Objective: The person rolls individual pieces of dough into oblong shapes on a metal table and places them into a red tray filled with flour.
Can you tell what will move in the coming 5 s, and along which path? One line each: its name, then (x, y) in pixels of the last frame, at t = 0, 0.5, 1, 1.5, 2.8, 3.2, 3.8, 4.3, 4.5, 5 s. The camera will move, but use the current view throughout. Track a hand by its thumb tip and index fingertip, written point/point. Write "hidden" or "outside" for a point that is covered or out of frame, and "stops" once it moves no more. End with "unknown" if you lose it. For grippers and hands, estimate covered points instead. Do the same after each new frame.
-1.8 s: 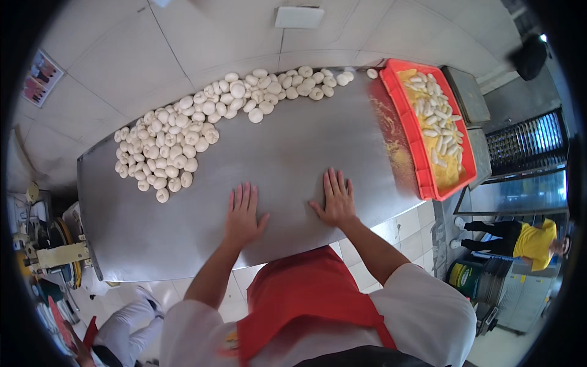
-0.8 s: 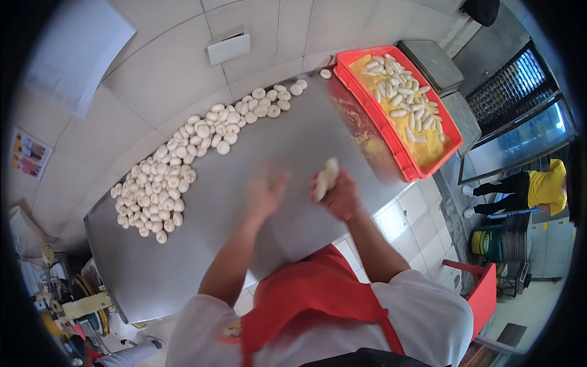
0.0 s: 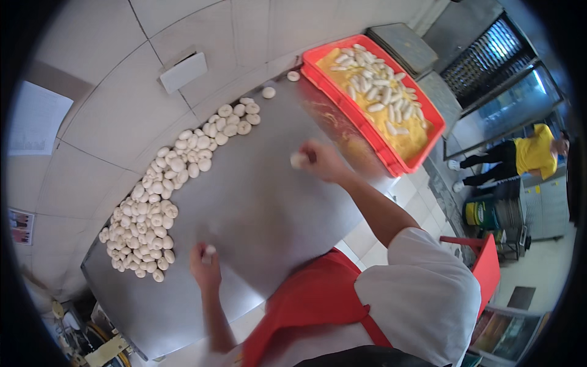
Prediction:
white dough piece: (210, 250) (231, 255) (252, 259) (337, 159) hidden hidden hidden hidden hidden hidden
white dough piece: (299, 160) (302, 192) (304, 222) (324, 170) hidden hidden hidden hidden hidden hidden
white dough piece: hidden hidden hidden hidden hidden (257, 257) (352, 121) hidden hidden hidden
white dough piece: (269, 93) (269, 93) (269, 93) (269, 93) hidden (303, 217) (351, 133) hidden hidden hidden
white dough piece: hidden hidden hidden hidden hidden hidden hidden (216, 184) (221, 256) (244, 243)
white dough piece: hidden hidden hidden hidden hidden hidden hidden (254, 132) (304, 171) (302, 187)
left hand: (213, 253)/(204, 245) (250, 240)/(229, 218) (261, 271)/(247, 253) (281, 162)/(272, 145) (255, 248)/(231, 227) (266, 264)/(246, 245) (244, 150)/(231, 143) (223, 183)/(210, 180) (224, 256)/(218, 252) (253, 234)/(231, 212)
right hand: (303, 162)/(302, 154) (286, 207)/(293, 173) (304, 235)/(306, 213) (353, 156)/(327, 154) (284, 205)/(290, 171) (300, 223)/(304, 197) (370, 121)/(347, 115) (251, 136)/(253, 129) (307, 178)/(301, 161) (274, 181)/(283, 150)

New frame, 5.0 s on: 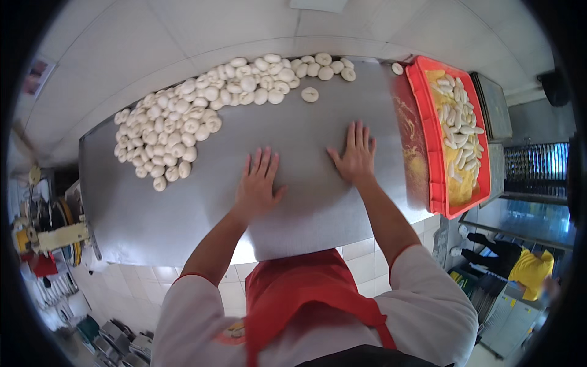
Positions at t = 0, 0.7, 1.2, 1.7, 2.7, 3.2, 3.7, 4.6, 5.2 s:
white dough piece: (273, 192) (321, 190) hidden hidden hidden hidden hidden hidden hidden
white dough piece: (355, 167) (340, 187) hidden hidden hidden hidden hidden hidden hidden
white dough piece: hidden hidden (305, 97) (235, 211) (277, 209) hidden hidden hidden hidden
white dough piece: (310, 95) (310, 95) (340, 137) (365, 177) (345, 213) hidden hidden hidden hidden
white dough piece: hidden hidden hidden hidden hidden (336, 64) (297, 116) (314, 167) (324, 201)
white dough piece: (397, 69) (397, 69) (397, 69) (397, 69) (397, 69) (397, 69) (380, 73) (348, 149) (310, 227)
left hand: (285, 186)/(275, 154) (321, 197)/(317, 174) (311, 99)/(309, 90) (236, 216)/(234, 204) (281, 221)/(278, 201) (346, 85)/(347, 73) (307, 114)/(302, 105) (282, 163)/(259, 136) (301, 209)/(298, 192)
right hand: (331, 147)/(355, 124) (336, 192)/(342, 184) (374, 89)/(372, 89) (358, 182)/(366, 167) (341, 220)/(353, 202) (438, 153)/(425, 140) (386, 77)/(392, 74) (328, 132)/(349, 110) (340, 196)/(325, 193)

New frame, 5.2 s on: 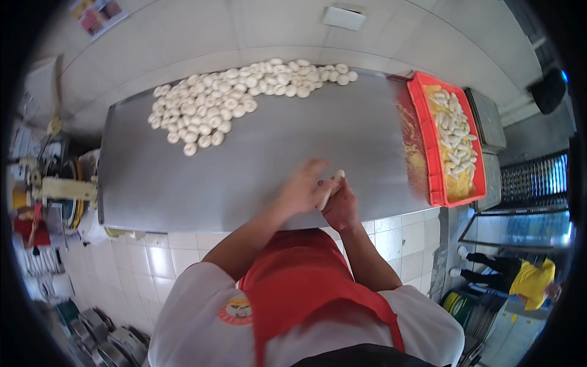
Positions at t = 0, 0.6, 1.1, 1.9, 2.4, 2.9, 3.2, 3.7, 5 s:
white dough piece: hidden (178, 155) (216, 167) (287, 188) (439, 148) hidden hidden hidden hidden
white dough piece: (352, 76) (348, 79) (360, 202) (341, 187) (437, 146) hidden hidden hidden hidden
white dough piece: hidden hidden hidden hidden (310, 84) (288, 110) hidden hidden hidden
left hand: (320, 178)/(317, 166) (181, 155)/(177, 151) (260, 204)/(266, 188) (283, 202)/(287, 180) (320, 101)/(312, 93) (287, 121)/(281, 116) (257, 200)/(257, 194) (296, 157)/(291, 128) (213, 143)/(209, 134)
right hand: (352, 176)/(340, 173) (338, 83)/(344, 83) (356, 210)/(363, 195) (334, 199)/(345, 185) (440, 156)/(428, 139) (350, 87)/(356, 84) (368, 179)/(367, 169) (336, 137)/(354, 117) (317, 100)/(321, 96)

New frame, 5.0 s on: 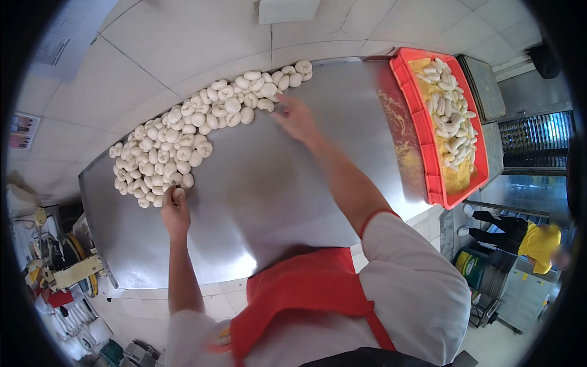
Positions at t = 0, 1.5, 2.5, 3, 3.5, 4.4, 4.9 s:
white dough piece: (278, 99) (307, 172) hidden hidden hidden hidden hidden
batch of oblong dough pieces: (449, 112) (449, 112) (449, 112) (453, 117) (431, 106) (431, 121) (424, 109)
left hand: (184, 196)/(176, 188) (262, 175)/(245, 150) (426, 171)/(412, 151) (451, 135)/(435, 124) (437, 93)/(422, 92) (443, 77)/(416, 72) (433, 68)/(418, 72)
right hand: (281, 113)/(285, 104) (299, 153)/(315, 132) (469, 153)/(459, 152) (482, 148)/(474, 146) (468, 99)/(452, 96) (468, 113)/(456, 111) (460, 91)/(445, 91)

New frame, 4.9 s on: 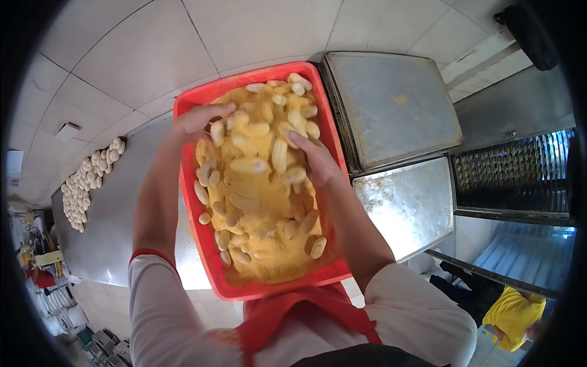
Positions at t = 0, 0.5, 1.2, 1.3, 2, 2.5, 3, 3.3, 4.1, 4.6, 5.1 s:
batch of oblong dough pieces: (261, 161) (258, 167) (257, 155) (255, 155) (267, 165) (253, 170) (259, 161) (258, 163) (282, 169) stops
left hand: (236, 104)/(238, 112) (243, 110)/(236, 97) (245, 111)/(234, 108) (243, 117)/(232, 112) (237, 247)/(225, 230) (233, 190)/(236, 177) (235, 203)/(248, 195) (232, 209)/(224, 172) (199, 129)/(240, 125) (131, 210)/(115, 171) (116, 173)/(116, 168)
right hand: (290, 130)/(289, 131) (277, 103)/(290, 102) (255, 90)/(269, 95) (245, 95)/(262, 99) (315, 233)/(328, 220) (254, 203)/(257, 189) (265, 198)/(258, 192) (254, 203)/(290, 159) (229, 202)/(223, 178) (133, 189)/(134, 160) (132, 132)/(142, 124)

